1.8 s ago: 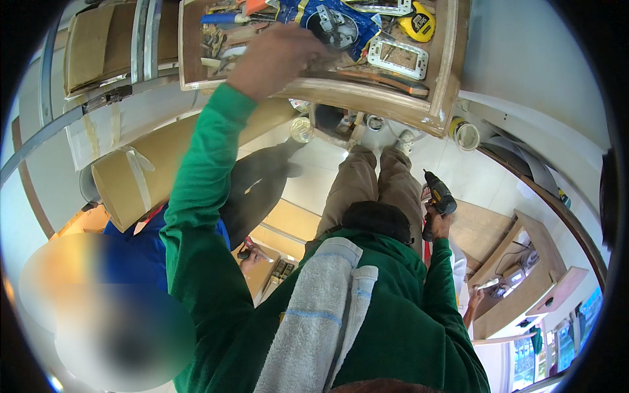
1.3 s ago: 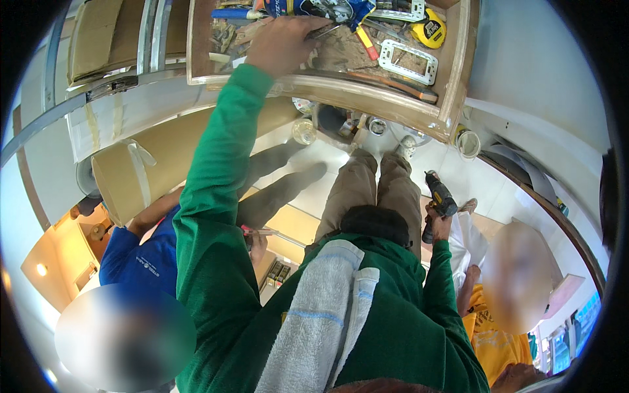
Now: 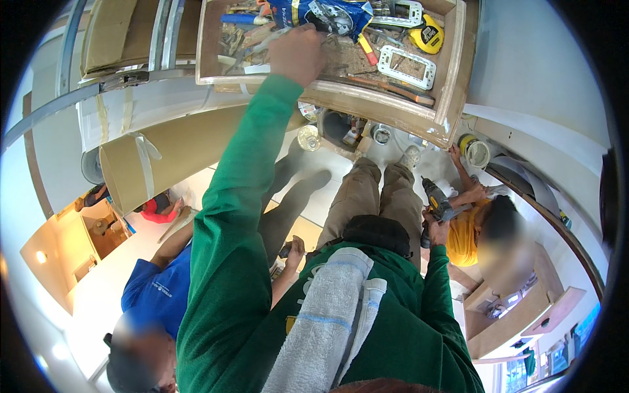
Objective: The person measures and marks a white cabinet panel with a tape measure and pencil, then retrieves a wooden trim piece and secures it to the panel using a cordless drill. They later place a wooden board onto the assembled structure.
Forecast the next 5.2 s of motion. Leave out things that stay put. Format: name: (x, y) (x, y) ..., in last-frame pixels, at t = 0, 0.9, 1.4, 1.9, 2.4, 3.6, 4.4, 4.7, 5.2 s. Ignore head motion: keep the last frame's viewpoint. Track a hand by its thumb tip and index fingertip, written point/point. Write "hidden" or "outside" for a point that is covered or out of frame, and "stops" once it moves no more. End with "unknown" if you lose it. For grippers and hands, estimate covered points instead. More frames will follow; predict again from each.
grey and yellow cordless drill: (437, 201) (437, 200) (439, 199) (440, 196) (440, 197) (445, 195) (421, 261) (407, 285) (407, 318)
left hand: (320, 49)/(322, 38) (320, 48)/(321, 43) (312, 46)/(320, 41) (324, 42)/(321, 42) (320, 52)/(321, 43) (353, 86)/(374, 62) (418, 242)/(437, 251) (434, 292)/(446, 300) (434, 320)/(434, 318)
right hand: (424, 214)/(429, 209) (424, 211)/(428, 207) (425, 210)/(430, 204) (427, 209)/(432, 203) (427, 208)/(432, 203) (433, 209)/(438, 202) (406, 265)/(412, 261) (392, 286)/(397, 284) (399, 315)/(402, 314)

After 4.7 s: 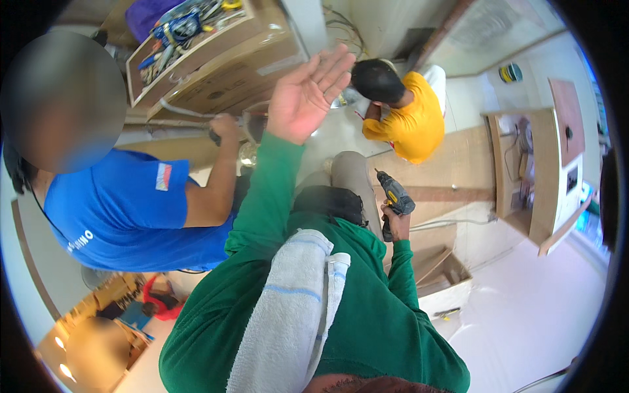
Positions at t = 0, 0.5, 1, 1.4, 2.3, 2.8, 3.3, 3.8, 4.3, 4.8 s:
grey and yellow cordless drill: (396, 195) (435, 239) (490, 279) (509, 274) (546, 261) (552, 255) (555, 253) stops
left hand: (308, 59)/(324, 52) (444, 185)/(444, 187) (500, 221)/(497, 222) (529, 230)/(526, 231) (552, 235)/(549, 239) (547, 235)/(546, 238) stops
right hand: (383, 207)/(387, 202) (422, 239)/(425, 238) (484, 274)/(484, 271) (506, 267)/(506, 267) (547, 253)/(543, 255) (553, 252)/(549, 256) (556, 250)/(553, 253) stops

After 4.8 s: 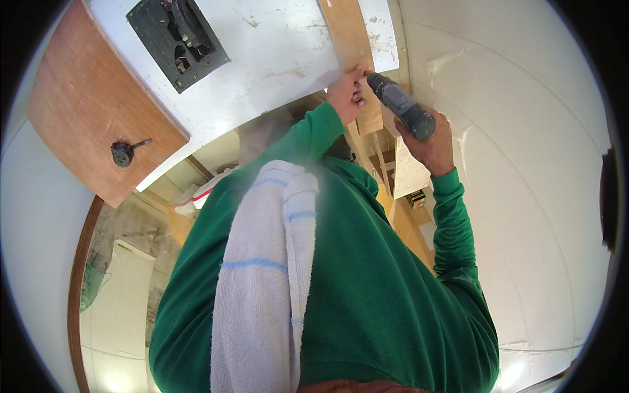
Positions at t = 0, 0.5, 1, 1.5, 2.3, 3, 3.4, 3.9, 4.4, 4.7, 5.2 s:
grey and yellow cordless drill: (403, 106) (399, 106) (394, 107) (396, 107) (398, 107) (399, 107) (400, 107) (396, 112) (395, 110) (393, 111) (418, 100)
long wooden trim strip: (350, 44) (354, 65) (350, 64) (351, 63) (350, 62) (350, 62) (349, 65) (352, 68) (352, 70) (352, 70) outside
left hand: (359, 70)/(367, 77) (367, 55)/(369, 41) (334, 56)/(368, 44) (335, 55)/(367, 46) (332, 58)/(370, 46) (343, 55)/(367, 47) (367, 43)/(373, 42) (370, 44)/(380, 45) (372, 44)/(381, 44) (371, 45)/(382, 45) (369, 14)/(376, 12)
right hand: (397, 123)/(403, 106) (401, 126)/(402, 103) (398, 124)/(402, 106) (401, 126)/(402, 104) (404, 125)/(402, 105) (404, 124)/(404, 104) (404, 126)/(404, 111) (401, 129)/(407, 112) (403, 123)/(404, 105) (405, 120)/(404, 101) (421, 118)/(423, 102)

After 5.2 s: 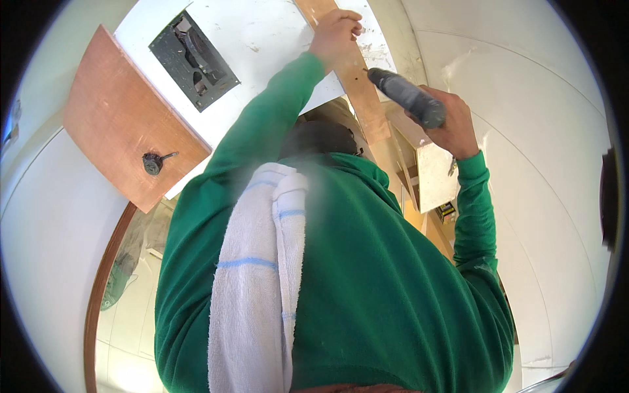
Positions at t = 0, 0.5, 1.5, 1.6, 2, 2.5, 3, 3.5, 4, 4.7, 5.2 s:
grey and yellow cordless drill: (408, 97) (428, 88) outside outside hidden outside outside outside outside outside outside
long wooden trim strip: (352, 71) (352, 71) (352, 71) (352, 71) (352, 71) (352, 71) (352, 71) (352, 71) outside outside outside
left hand: (353, 25)/(360, 23) (334, 31)/(341, 28) outside outside outside outside outside outside outside stops
right hand: (413, 114)/(413, 98) (405, 104)/(404, 99) outside outside outside outside outside outside outside outside outside

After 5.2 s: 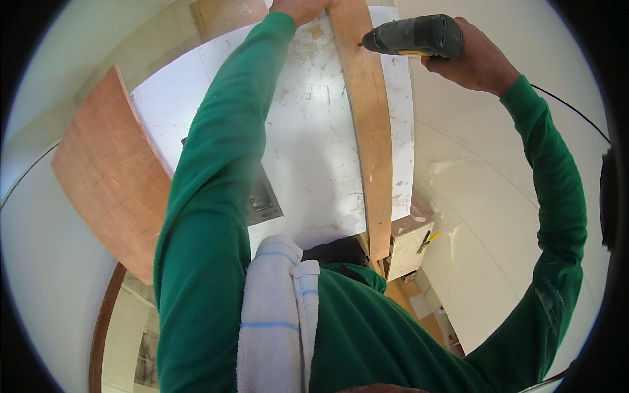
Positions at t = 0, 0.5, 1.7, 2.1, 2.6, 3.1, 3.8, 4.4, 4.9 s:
grey and yellow cordless drill: (417, 37) (412, 36) (436, 263) (410, 251) (411, 245) stops
black tape measure: (170, 260) (170, 260) (170, 260) (170, 260) (170, 260) (170, 260) (170, 260) (179, 254) (260, 275)
long wooden trim strip: (370, 108) (370, 106) (383, 169) stops
left hand: (331, 0)/(317, 0) (333, 1)/(318, 1) (368, 139)/(376, 111) (366, 229)/(378, 211) (352, 269)/(361, 259) (215, 274)/(208, 268) (127, 249)/(118, 249) (174, 265)/(165, 248) (263, 285)/(263, 261)
right hand: (430, 60)/(424, 41) (430, 54)/(420, 31) (404, 248)/(415, 240) (397, 243)/(399, 245) (404, 234)/(401, 237) (395, 234)/(403, 238) (209, 270)/(196, 263) (184, 260)/(173, 248) (266, 273)/(267, 263)

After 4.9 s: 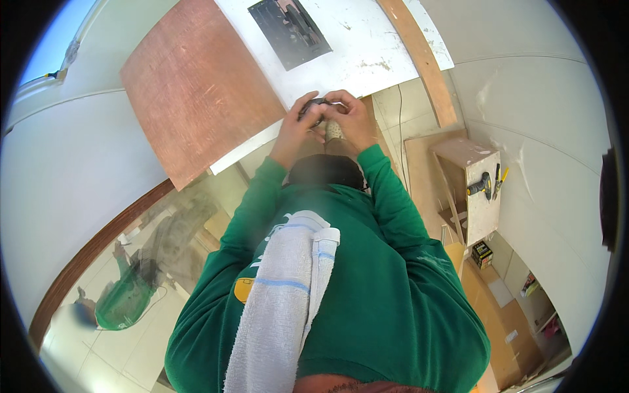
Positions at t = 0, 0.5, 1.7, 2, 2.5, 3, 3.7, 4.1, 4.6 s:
black tape measure: (314, 109) (276, 88) (279, 59) (280, 59) (280, 58) (279, 61) (299, 120) (391, 123) (389, 191)
left hand: (317, 109)/(317, 99) (289, 90)/(284, 87) (282, 54)/(276, 59) (283, 54)/(276, 58) (283, 54)/(276, 58) (284, 57)/(277, 61) (288, 106)/(296, 100) (357, 134)/(357, 121) (382, 159)/(386, 150)
right hand: (321, 108)/(323, 100) (396, 44)/(395, 46) (369, 21)/(367, 26) (370, 22)/(367, 26) (370, 22)/(367, 26) (369, 24)/(366, 30) (300, 128)/(305, 104) (380, 133)/(384, 118) (378, 199)/(383, 184)

